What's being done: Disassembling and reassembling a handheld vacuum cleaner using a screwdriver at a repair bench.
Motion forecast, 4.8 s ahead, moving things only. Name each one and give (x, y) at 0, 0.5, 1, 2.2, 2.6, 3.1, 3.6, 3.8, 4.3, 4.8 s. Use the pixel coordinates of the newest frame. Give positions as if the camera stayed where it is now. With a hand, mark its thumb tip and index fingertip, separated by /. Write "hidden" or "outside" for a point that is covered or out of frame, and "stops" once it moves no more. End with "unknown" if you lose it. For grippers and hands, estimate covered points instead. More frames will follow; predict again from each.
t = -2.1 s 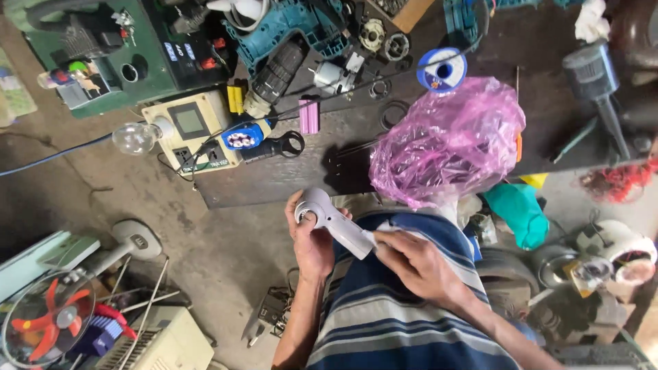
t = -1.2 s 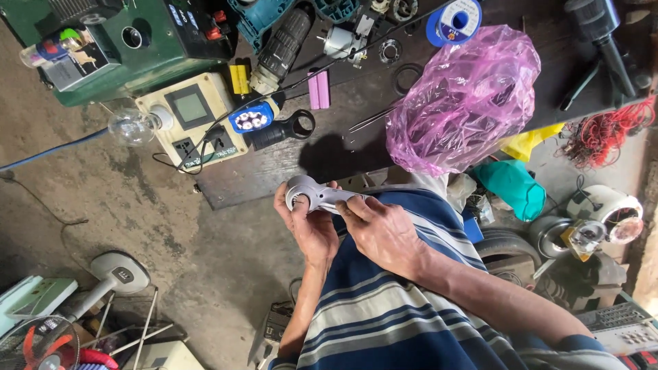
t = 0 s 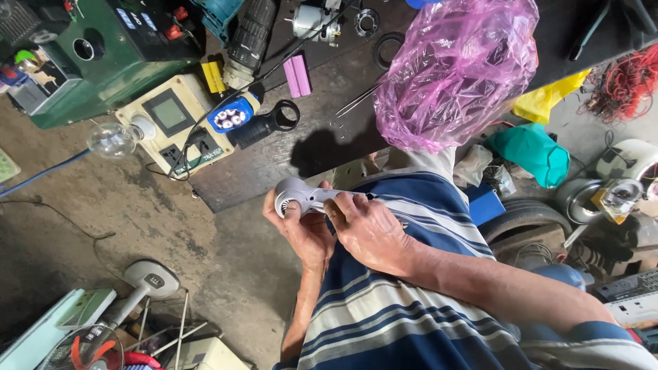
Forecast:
white handheld vacuum body: (307, 197) (287, 198) (280, 193) (278, 196) (283, 198) (282, 196) (282, 194) (283, 195) (294, 187) (299, 163)
small knife: (320, 206) (331, 197) (312, 225) (308, 226) (305, 224) (304, 218) (306, 206) (304, 204) (317, 201) (362, 173)
left hand: (289, 202)/(271, 191) (263, 211)/(249, 201) (254, 213)/(232, 196) (258, 213)/(228, 197) (265, 207)/(238, 189) (258, 202)/(236, 186) (258, 193)/(240, 180) (260, 192)/(243, 181) (277, 181)/(254, 170) (306, 157)/(285, 140)
right hand: (340, 215)/(328, 201) (351, 219)/(334, 196) (322, 240)/(299, 214) (318, 235)/(300, 221) (316, 240)/(302, 222) (313, 231)/(297, 216) (321, 221)/(300, 206) (322, 223)/(304, 204) (320, 209)/(309, 204) (371, 182)/(362, 182)

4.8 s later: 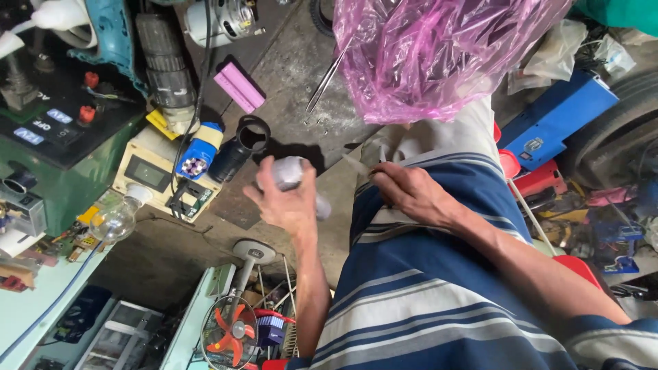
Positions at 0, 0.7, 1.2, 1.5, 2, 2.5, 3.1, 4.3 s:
white handheld vacuum body: (293, 177) (294, 203) (281, 225) (291, 246) (287, 270) (299, 258) (314, 233) (305, 256)
small knife: (365, 170) (363, 193) (337, 194) (296, 177) (300, 139) (374, 77) (339, 81) (339, 81)
left hand: (300, 165)/(266, 160) (267, 185)/(256, 174) (243, 233)/(247, 202) (257, 255)/(263, 222) (257, 283)/(262, 236) (287, 270)/(295, 221) (319, 233)/(336, 225) (327, 260)/(326, 222)
right hand: (376, 180)/(369, 178) (371, 201)/(359, 190) (341, 201)/(334, 187) (305, 174)/(311, 176) (295, 148)/(314, 139) (367, 94)/(375, 66) (314, 138)/(320, 134) (295, 251)/(296, 249)

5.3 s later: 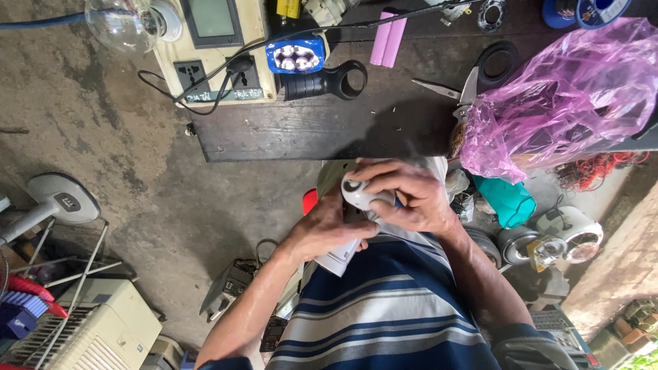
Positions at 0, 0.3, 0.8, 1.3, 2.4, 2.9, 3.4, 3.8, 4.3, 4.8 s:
white handheld vacuum body: (353, 216) (349, 190) (350, 190) (398, 176) (498, 134) (476, 140) (509, 155) (483, 165) (462, 166) (421, 164)
pink plastic bag: (558, 100) (558, 100) (558, 100) (549, 77) (551, 79) (549, 84) (538, 90) (518, 93) (531, 91) (571, 92)
left hand: (379, 220)/(366, 184) (368, 203)/(362, 197) (366, 205)/(364, 187) (417, 198)/(410, 183) (516, 164)/(506, 149) (493, 171)/(482, 148) (533, 185)/(532, 183) (504, 194)/(498, 193) (480, 188)/(473, 170) (440, 184)/(436, 158)
right hand: (369, 201)/(366, 192) (458, 138)/(455, 132) (583, 158)/(589, 151) (488, 97)/(520, 73) (617, 66)/(622, 66) (595, 83)/(598, 91) (567, 91)/(568, 104) (544, 103)/(547, 119) (567, 98)/(564, 105) (590, 125)/(601, 122)

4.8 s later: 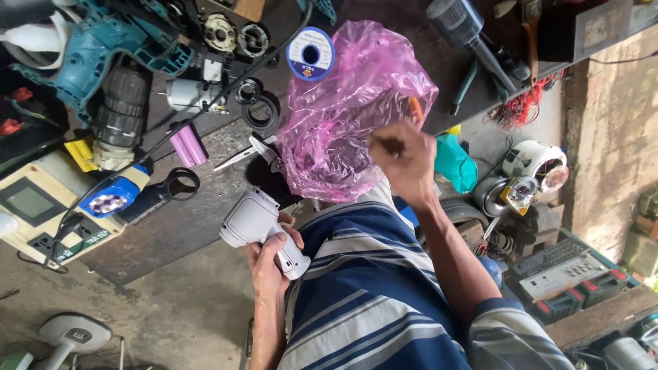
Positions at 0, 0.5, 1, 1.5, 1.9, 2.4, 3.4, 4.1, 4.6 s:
white handheld vacuum body: (261, 228) (237, 224) (216, 247) (207, 261) (188, 279) (184, 284) (193, 267) (203, 256) (199, 251)
yellow and orange screwdriver: (414, 105) (414, 105) (414, 105) (414, 105) (414, 105) (414, 105) (414, 105) (478, 123) (239, 310)
left hand: (283, 238)/(277, 214) (251, 238)/(264, 211) (229, 264)/(241, 229) (217, 280)/(237, 246) (191, 285)/(219, 262) (177, 290)/(216, 273) (201, 269)/(218, 259) (216, 254)/(226, 250) (214, 249)/(223, 252)
right hand: (369, 143)/(372, 139) (303, 248)/(296, 238) (276, 273)/(277, 264) (267, 281)/(270, 269) (276, 229)/(275, 226) (273, 179)/(283, 171) (402, 174)/(398, 168) (479, 129)/(473, 142) (265, 304)/(249, 302)

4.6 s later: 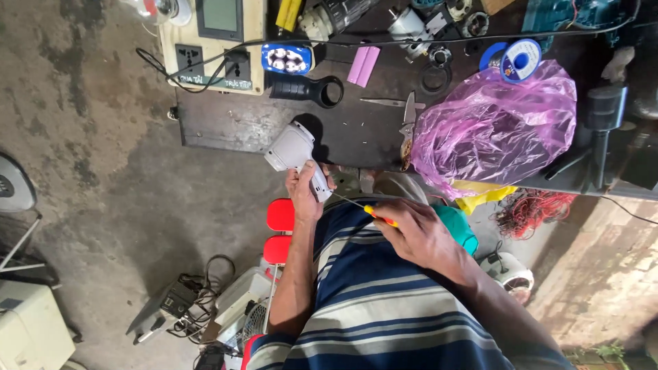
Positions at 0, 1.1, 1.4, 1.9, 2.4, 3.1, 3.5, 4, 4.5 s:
yellow and orange screwdriver: (370, 211) (343, 193) (337, 187) (338, 187) (345, 193) (336, 186) (335, 186) (346, 188) (345, 185)
right hand: (382, 222)/(373, 211) (352, 208)/(346, 199) (346, 201)/(343, 194) (344, 203)/(342, 194) (344, 203)/(358, 199) (341, 202)/(342, 197) (342, 201)/(341, 196) (340, 196)/(351, 190) (340, 196)/(347, 188)

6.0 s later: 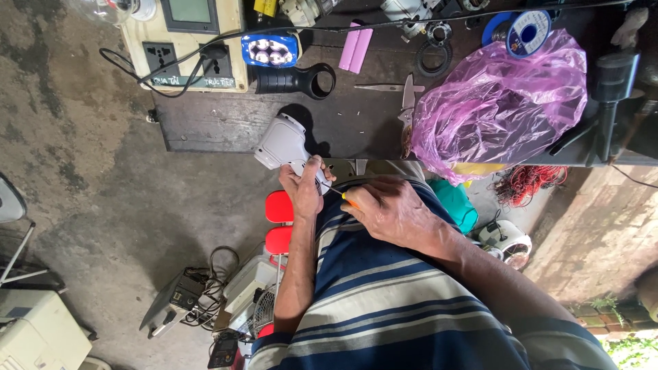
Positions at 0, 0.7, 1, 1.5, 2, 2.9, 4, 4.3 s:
white handheld vacuum body: (288, 148) (287, 149) (287, 148) (286, 149) (286, 149) (285, 149) (305, 160) (306, 160)
yellow and orange screwdriver: (347, 197) (348, 197) (350, 197) (349, 197) (349, 197) (348, 197) (328, 173) (324, 174)
left hand: (320, 157)/(321, 163) (321, 157)/(320, 161) (320, 158)/(320, 162) (320, 158)/(321, 165) (319, 159)/(321, 165) (318, 157)/(318, 164) (311, 167)/(309, 159) (312, 169)/(307, 155)
right hand: (347, 202)/(348, 198) (345, 201)/(353, 196) (346, 198)/(355, 199) (347, 198)/(352, 197) (346, 199)/(363, 200) (345, 203)/(353, 196) (329, 176)/(335, 173) (323, 174)/(328, 173)

